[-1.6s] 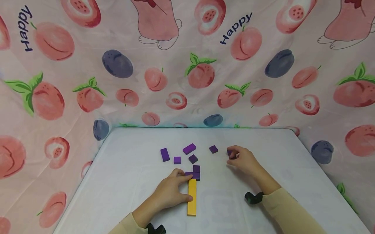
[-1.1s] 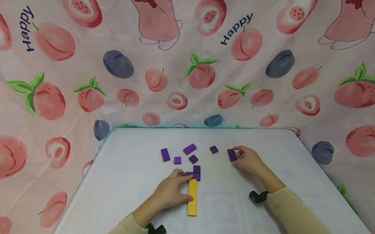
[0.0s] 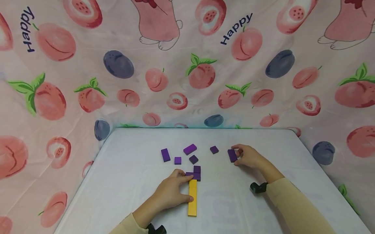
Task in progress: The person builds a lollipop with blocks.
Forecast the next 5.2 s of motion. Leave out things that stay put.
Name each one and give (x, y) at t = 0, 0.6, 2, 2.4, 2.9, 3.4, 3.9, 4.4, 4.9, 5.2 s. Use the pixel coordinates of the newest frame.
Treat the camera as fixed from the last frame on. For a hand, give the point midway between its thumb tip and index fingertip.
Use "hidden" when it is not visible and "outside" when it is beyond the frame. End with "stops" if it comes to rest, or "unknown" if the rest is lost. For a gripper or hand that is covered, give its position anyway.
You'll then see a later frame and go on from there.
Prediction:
dark purple rectangular block: (233, 155) (231, 157) (213, 163) (209, 165) (205, 166) stops
right hand: (233, 156) (231, 157) (214, 164) (209, 166) (206, 167) stops

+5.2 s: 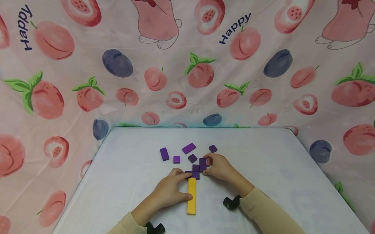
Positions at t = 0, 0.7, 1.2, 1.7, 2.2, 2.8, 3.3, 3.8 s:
left hand: (194, 185) (193, 183) (189, 176) (180, 164) (178, 160) (178, 158) (179, 160) (180, 160)

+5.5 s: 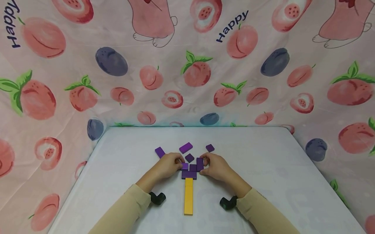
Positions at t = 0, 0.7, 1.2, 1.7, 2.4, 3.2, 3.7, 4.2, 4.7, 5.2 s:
purple rectangular block: (160, 152) (160, 152) (160, 152) (160, 152) (160, 152) (160, 152) (160, 152) (161, 153) (161, 153) (167, 156)
left hand: (184, 164) (186, 165) (186, 165) (186, 165) (184, 162) (170, 154) (163, 152) (161, 153) (162, 153) (168, 156)

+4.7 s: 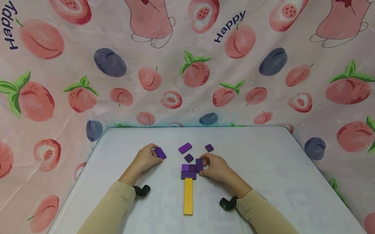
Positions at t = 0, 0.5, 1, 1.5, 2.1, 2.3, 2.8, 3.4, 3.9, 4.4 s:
purple rectangular block: (161, 153) (166, 156) (172, 160) (175, 163) (178, 165) stops
left hand: (162, 154) (168, 157) (174, 160) (177, 163) (179, 165) stops

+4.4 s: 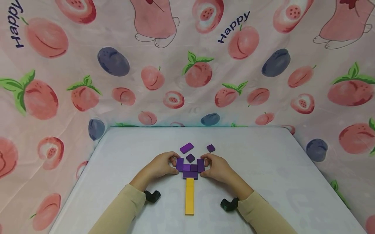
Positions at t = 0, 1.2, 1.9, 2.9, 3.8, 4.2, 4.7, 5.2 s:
right hand: (201, 166) (201, 157) (195, 154) (191, 156) (189, 158) (189, 160) (189, 160) (192, 155)

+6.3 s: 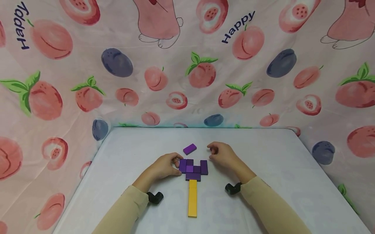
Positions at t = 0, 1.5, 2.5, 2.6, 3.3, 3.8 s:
dark purple square block: (213, 150) (213, 149) (211, 151) (211, 151) (205, 153) (202, 155)
right hand: (210, 152) (214, 150) (213, 151) (212, 152) (207, 154) (203, 156)

